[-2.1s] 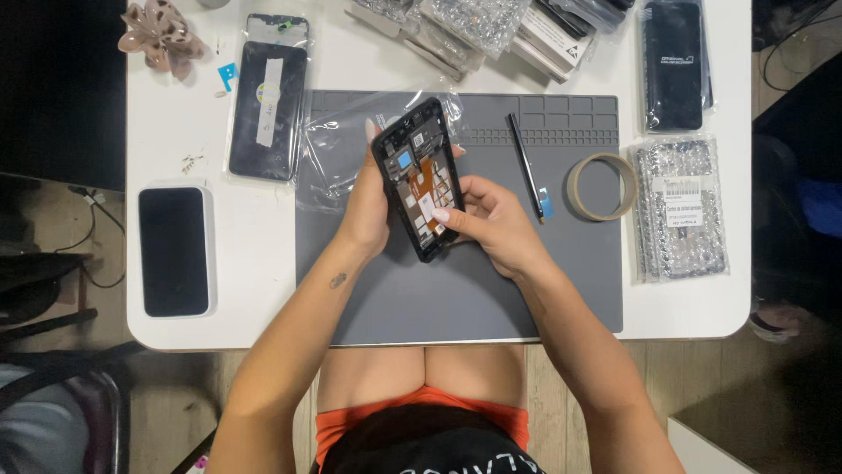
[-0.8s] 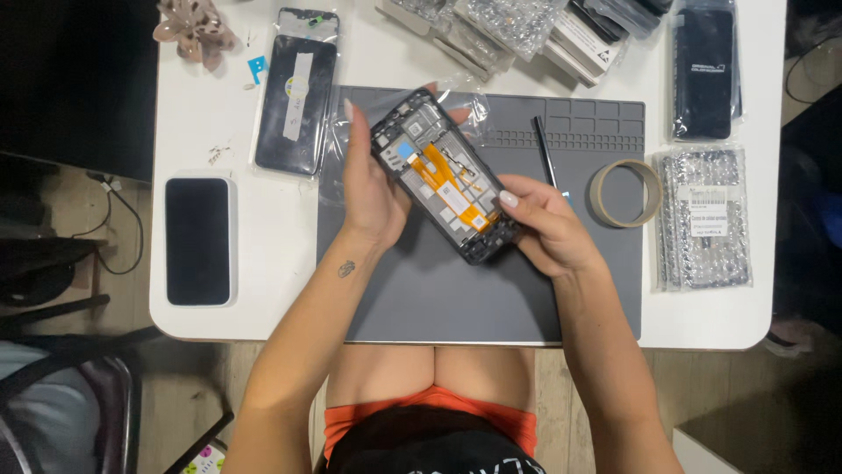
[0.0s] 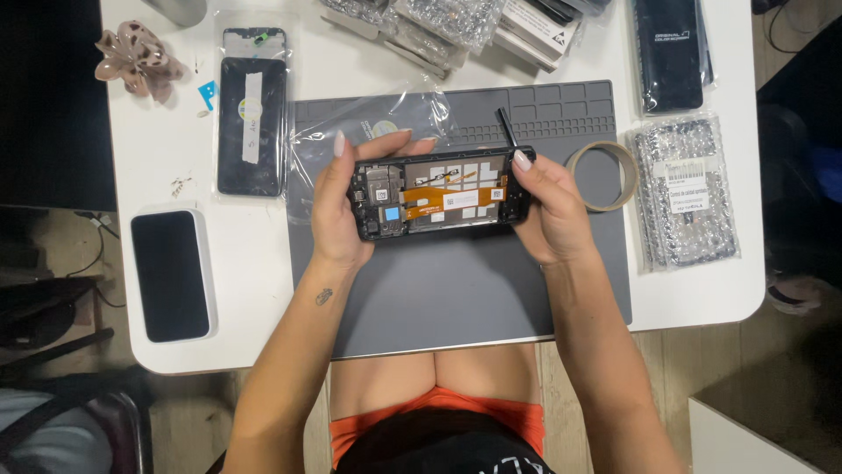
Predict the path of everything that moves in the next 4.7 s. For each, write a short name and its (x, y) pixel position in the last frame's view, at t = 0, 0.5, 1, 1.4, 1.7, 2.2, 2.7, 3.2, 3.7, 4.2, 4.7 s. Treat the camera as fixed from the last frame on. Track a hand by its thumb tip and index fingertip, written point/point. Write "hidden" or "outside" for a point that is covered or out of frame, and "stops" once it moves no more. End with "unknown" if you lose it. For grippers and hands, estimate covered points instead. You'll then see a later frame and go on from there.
black phone display frame with orange flex cable: (441, 194) (439, 194) (439, 194) (438, 194) (437, 184) (393, 192) (420, 228) (437, 214) (439, 221) (453, 202) (440, 206)
left hand: (340, 146)/(410, 136) (340, 145)/(415, 138) (340, 145)/(417, 139) (338, 142)/(414, 138) (336, 143)/(407, 117) (298, 152)/(381, 93) (403, 156)/(425, 128) (429, 189)/(430, 126) (435, 188)/(433, 123) (454, 180)/(479, 182) (445, 174)/(477, 194)
right hand: (513, 156)/(492, 159) (511, 155)/(492, 162) (510, 156)/(488, 159) (512, 158)/(489, 161) (517, 151)/(491, 146) (466, 214)/(439, 179) (435, 205)/(434, 177) (458, 176)/(449, 160) (446, 181)/(443, 162) (476, 163)/(490, 133) (444, 191)/(451, 168)

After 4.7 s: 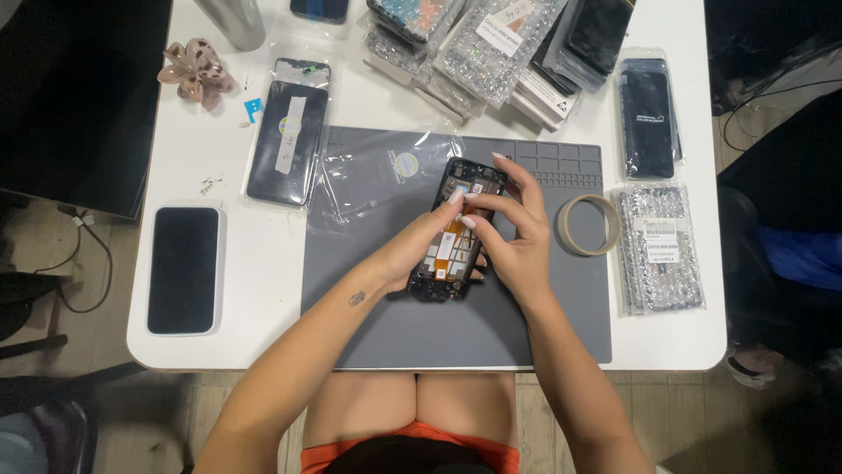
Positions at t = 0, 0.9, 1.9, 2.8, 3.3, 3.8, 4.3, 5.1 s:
left hand: (467, 201)/(486, 226) (456, 199)/(491, 225) (459, 212)/(489, 208) (456, 213)/(494, 216) (453, 210)/(496, 216) (450, 207)/(496, 218) (444, 212)/(494, 227) (390, 169)/(455, 194)
right hand: (463, 217)/(471, 198) (468, 230)/(471, 234) (463, 227)/(463, 230) (469, 240)/(459, 246) (472, 246)/(456, 251) (474, 255)/(455, 252) (476, 245)/(454, 254) (468, 253)/(447, 254)

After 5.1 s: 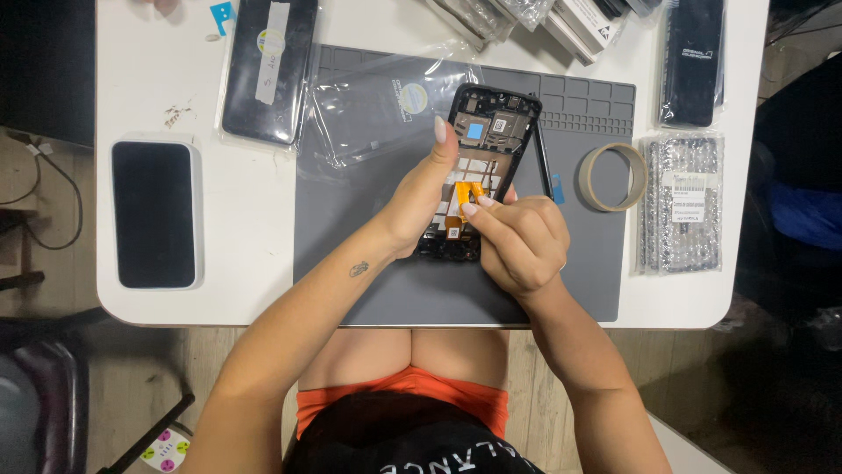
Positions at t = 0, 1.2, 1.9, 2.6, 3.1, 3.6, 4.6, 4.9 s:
black phone display frame with orange flex cable: (476, 172) (439, 137) (459, 160) (437, 144) (446, 147) (441, 143) (489, 178) (481, 174)
left hand: (402, 104)/(477, 138) (388, 97)/(487, 102) (419, 114)/(486, 120) (390, 103)/(483, 112) (397, 108)/(491, 120) (447, 132)/(459, 101) (489, 176)/(497, 133) (466, 163)/(493, 145)
right hand: (490, 210)/(466, 210) (472, 195)/(476, 196) (479, 185)/(483, 184) (446, 212)/(441, 211) (441, 210)/(445, 210) (437, 218)/(458, 198) (475, 213)/(490, 233) (478, 206)/(480, 233)

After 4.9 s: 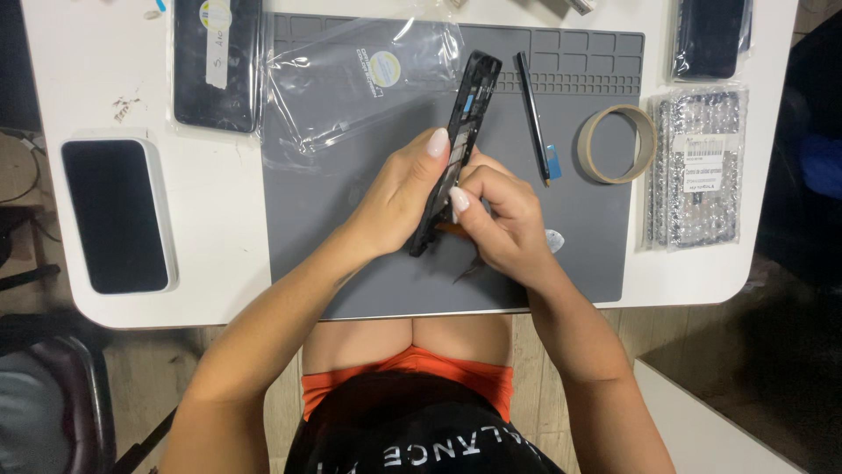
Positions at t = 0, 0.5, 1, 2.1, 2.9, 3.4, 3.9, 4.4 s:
black phone display frame with orange flex cable: (455, 153) (466, 134) (466, 137) (477, 165) (449, 209) (461, 201) (461, 212) (456, 210)
left hand: (437, 141)/(471, 117) (480, 184)/(442, 86) (476, 176)/(441, 89) (483, 206)/(465, 116) (446, 195)/(493, 206) (464, 172)/(517, 198) (443, 152)/(520, 216) (438, 157)/(520, 208)
right hand: (451, 191)/(457, 219) (492, 173)/(505, 157) (518, 162)/(506, 184) (518, 174)/(522, 197) (510, 162)/(525, 125) (522, 147)/(537, 126) (568, 159)/(536, 136) (546, 159)/(538, 131)

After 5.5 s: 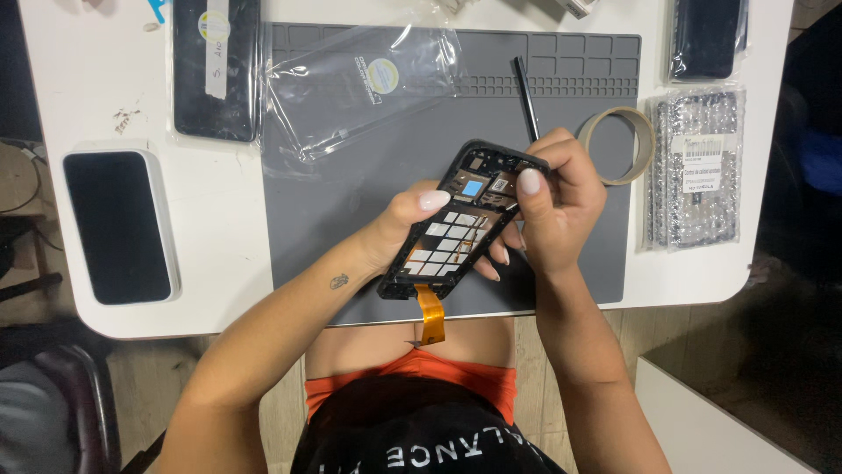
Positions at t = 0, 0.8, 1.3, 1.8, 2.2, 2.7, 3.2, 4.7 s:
black phone display frame with orange flex cable: (463, 219) (463, 220) (460, 215) (463, 212) (461, 217) (451, 210) (440, 173) (382, 147)
left hand: (449, 200)/(514, 210) (465, 217)/(505, 209) (467, 207)/(502, 204) (474, 198)/(498, 200) (468, 197)/(498, 211) (444, 160)/(513, 210) (404, 112)/(487, 138) (329, 101)/(419, 77)
right hand: (529, 170)/(528, 181) (481, 192)/(516, 181) (478, 187)/(508, 173) (476, 183)/(518, 158) (482, 184)/(521, 166) (518, 177)/(496, 140) (501, 170)/(499, 114) (444, 227)/(429, 191)

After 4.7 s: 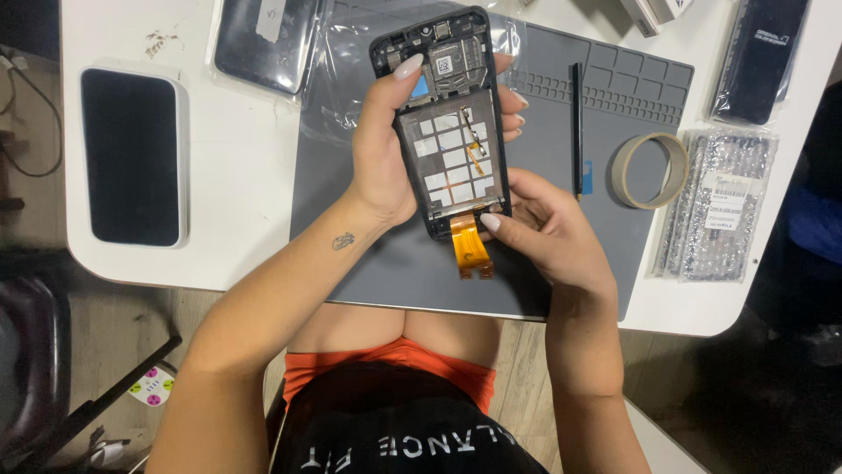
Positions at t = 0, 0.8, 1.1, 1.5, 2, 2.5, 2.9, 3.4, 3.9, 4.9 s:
black phone display frame with orange flex cable: (445, 128) (429, 130) (430, 127) (450, 103) (495, 215) (474, 153) (473, 153) (476, 174) (485, 172) (491, 166)
left hand: (414, 68)/(504, 62) (432, 150)/(476, 70) (434, 146)/(474, 66) (442, 109)/(420, 47) (487, 217)/(480, 184) (485, 131)/(481, 123) (466, 147)/(467, 123) (514, 171)/(496, 139) (509, 175)/(499, 140) (509, 166)/(513, 117)
right hand: (486, 221)/(474, 182) (483, 182)/(478, 172) (485, 183)/(481, 174) (520, 171)/(519, 148) (547, 157)/(541, 136) (675, 155)/(646, 169) (556, 255)/(586, 237) (548, 263)/(580, 251) (550, 265)/(579, 251) (510, 325)/(545, 293)

